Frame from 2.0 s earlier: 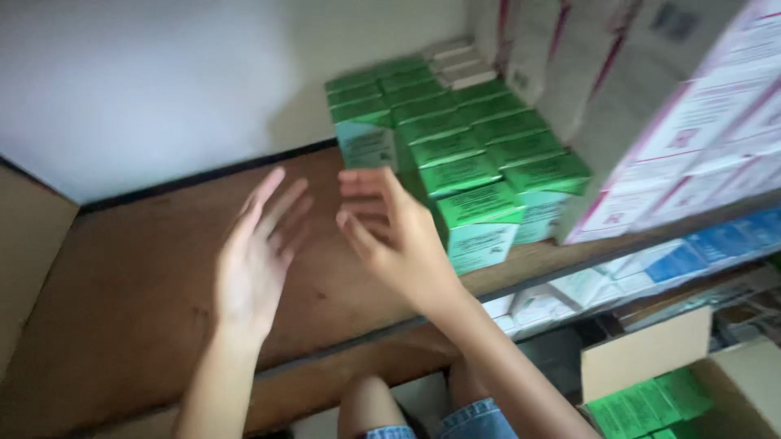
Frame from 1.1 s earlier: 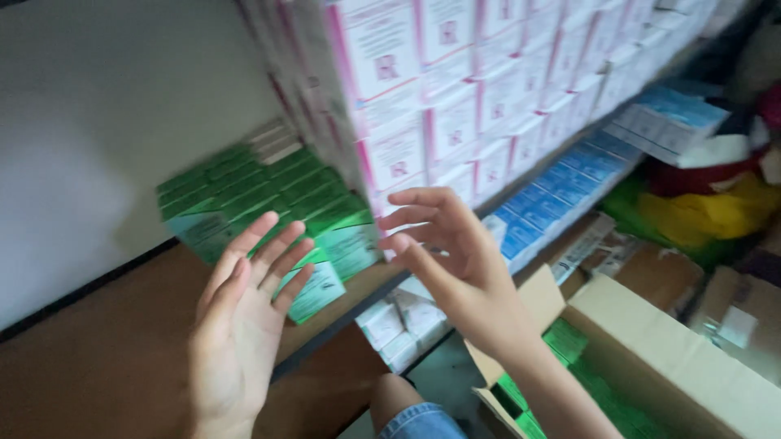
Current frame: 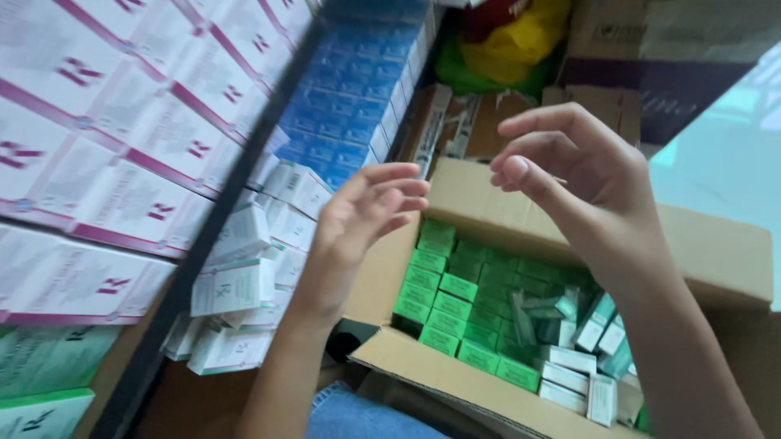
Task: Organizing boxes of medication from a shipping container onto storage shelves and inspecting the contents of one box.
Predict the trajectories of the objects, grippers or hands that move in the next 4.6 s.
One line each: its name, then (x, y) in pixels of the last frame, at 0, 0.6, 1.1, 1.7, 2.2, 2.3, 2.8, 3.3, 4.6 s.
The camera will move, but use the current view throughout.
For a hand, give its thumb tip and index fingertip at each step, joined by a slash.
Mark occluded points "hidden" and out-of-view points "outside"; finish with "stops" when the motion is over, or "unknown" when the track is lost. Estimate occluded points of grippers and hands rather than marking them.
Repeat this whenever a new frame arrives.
green Ceftriaxone medicine box: (458, 289) (458, 289) (448, 290) (467, 277) (477, 274) (473, 266) (426, 209) (327, 209) outside
left hand: (393, 193)/(413, 170) (441, 260)/(448, 254) (444, 286)/(440, 269) (444, 280)/(433, 261) (462, 274)/(456, 263) (458, 263)/(456, 257) (401, 206)/(415, 207) (285, 210)/(314, 205) unknown
right hand: (508, 170)/(508, 134) (478, 263)/(465, 250) (468, 307)/(455, 275) (483, 285)/(485, 266) (497, 263)/(484, 264) (496, 264)/(482, 256) (453, 206)/(446, 202) (367, 200)/(357, 191) outside

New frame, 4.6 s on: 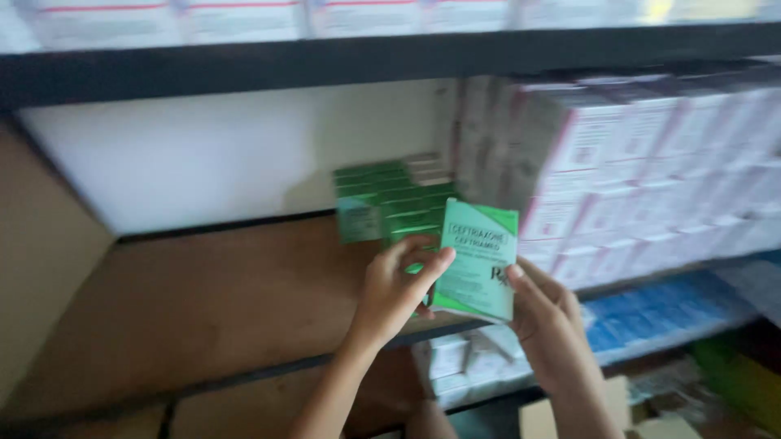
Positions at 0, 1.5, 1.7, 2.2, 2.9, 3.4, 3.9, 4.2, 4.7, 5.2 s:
green Ceftriaxone medicine box: (476, 261) (285, 313) (276, 313) (268, 317) (275, 315) (273, 316) (274, 311) stops
left hand: (450, 254)/(444, 246) (279, 337)/(256, 281) (285, 329)/(233, 269) (276, 325)/(248, 275) (287, 328)/(255, 276) (286, 328)/(246, 272) (287, 324)/(264, 282) (287, 327)/(256, 276) (288, 324)/(263, 277) (287, 324)/(265, 280)
right hand: (517, 271)/(493, 257) (310, 312)/(312, 292) (317, 295)/(332, 260) (275, 293)/(266, 283) (266, 312)/(267, 285) (270, 307)/(267, 287) (280, 297)/(285, 285) (271, 308)/(278, 288) (293, 297)/(291, 282) (270, 292)/(276, 279)

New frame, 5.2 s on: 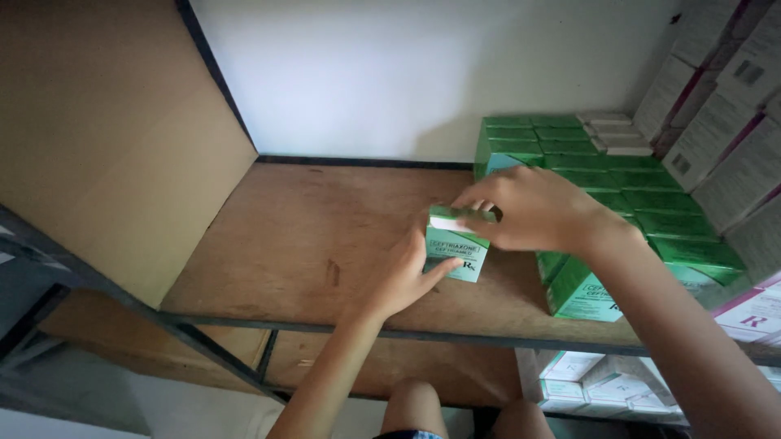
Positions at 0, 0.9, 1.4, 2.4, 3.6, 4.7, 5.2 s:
green Ceftriaxone medicine box: (456, 245) (463, 252) (452, 261) (449, 268) (450, 278) (450, 279) (429, 269)
plastic tray with vial and ampoule: hidden hidden hidden hidden (457, 219) (464, 195) (483, 200)
folded white paper leaflet: hidden hidden hidden hidden (465, 228) (470, 207) (491, 213)
left hand: (459, 263)/(434, 213) (463, 265)/(426, 208) (435, 252)/(410, 203) (441, 254)/(417, 212) (447, 265)/(423, 221) (446, 266)/(423, 219) (430, 247)/(399, 209)
right hand: (463, 222)/(461, 210) (475, 225)/(470, 218) (472, 217)/(471, 202) (457, 225)/(458, 221) (467, 197)/(464, 198) (479, 169)/(474, 168) (496, 169)/(493, 172)

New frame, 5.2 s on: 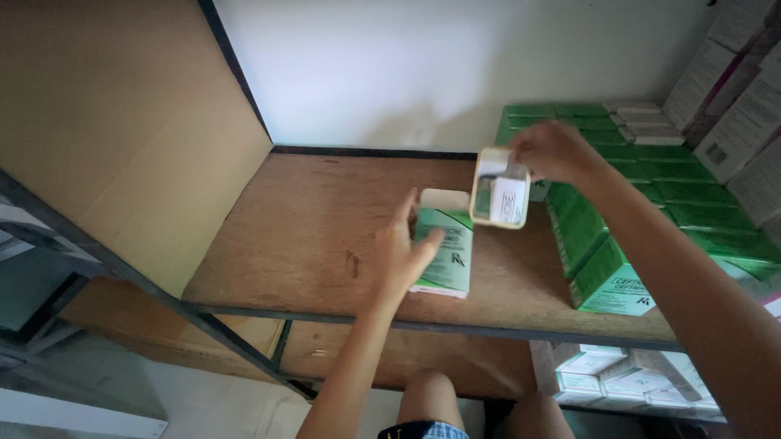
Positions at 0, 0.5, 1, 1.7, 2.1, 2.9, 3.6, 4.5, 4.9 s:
green Ceftriaxone medicine box: (443, 251) (441, 267) stops
plastic tray with vial and ampoule: (500, 188) (485, 238) (484, 238) (469, 219) stops
folded white paper leaflet: (508, 201) (493, 250) (495, 248) (491, 223) (523, 249) (499, 275) stops
left hand: (444, 233)/(414, 194) (416, 211)/(408, 173) (467, 221)/(456, 215) (451, 212)/(451, 207) (449, 208)/(434, 193) (453, 217)/(442, 192) stops
right hand: (515, 156)/(511, 159) (498, 208)/(487, 211) (494, 208)/(482, 210) (477, 225)/(487, 203) (526, 237)/(526, 223) (478, 226)/(487, 210) (478, 239)/(487, 209) (473, 249)/(488, 211) (474, 244)/(487, 214)

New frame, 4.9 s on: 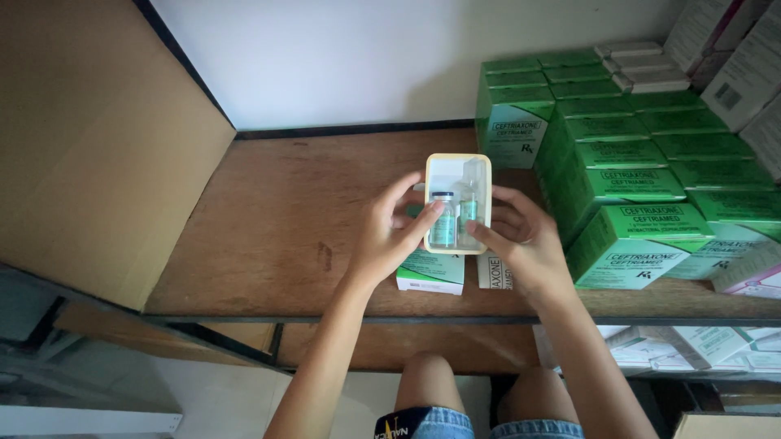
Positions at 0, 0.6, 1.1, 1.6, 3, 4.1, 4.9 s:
right hand: (471, 229)/(484, 192) (460, 230)/(482, 188) (450, 240)/(478, 189) (448, 242)/(475, 193) (473, 225)/(477, 187) (472, 222)/(474, 191) (507, 265)/(509, 210)

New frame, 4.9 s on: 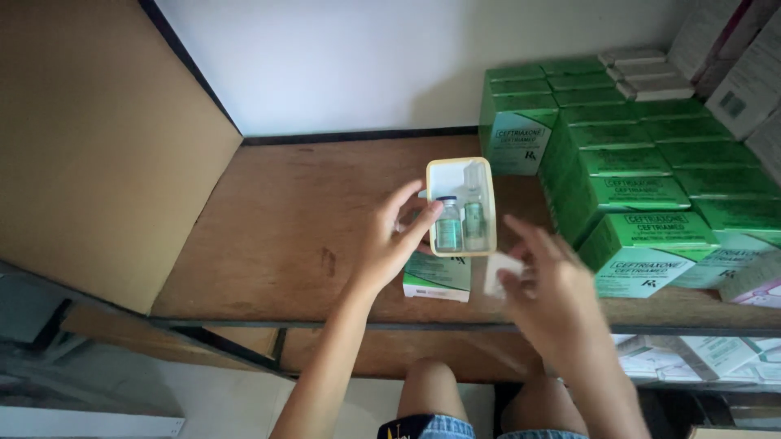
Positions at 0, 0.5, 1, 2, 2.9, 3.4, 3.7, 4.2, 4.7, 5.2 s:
green Ceftriaxone medicine box: (437, 270) (437, 270) (437, 270) (437, 270) (430, 250) (430, 249) (432, 249) (431, 245) (437, 239) (454, 232)
plastic tray with vial and ampoule: (461, 207) (465, 213) (463, 213) (486, 173) (471, 151) (470, 156) (458, 165) (443, 183) hidden hidden
folded white paper leaflet: (503, 276) (471, 225) (473, 235) (489, 192) (469, 173) (471, 176) (464, 186) hidden hidden hidden
left hand: (438, 208)/(433, 182) (443, 213)/(438, 186) (440, 215)/(435, 189) (417, 199)/(419, 193) (422, 186)/(421, 194) (421, 188)/(431, 156) (424, 189)/(431, 156) (421, 190)/(435, 151) (426, 184)/(428, 154) (438, 187)/(425, 169)
right hand: (509, 276)/(510, 222) (473, 224)/(478, 203) (462, 237)/(471, 213) (480, 192)/(489, 171) (461, 172)/(483, 129) (463, 180)/(488, 138) (454, 194)/(478, 122) (458, 191)/(456, 180) (442, 214)/(439, 185) (454, 210)/(490, 175)

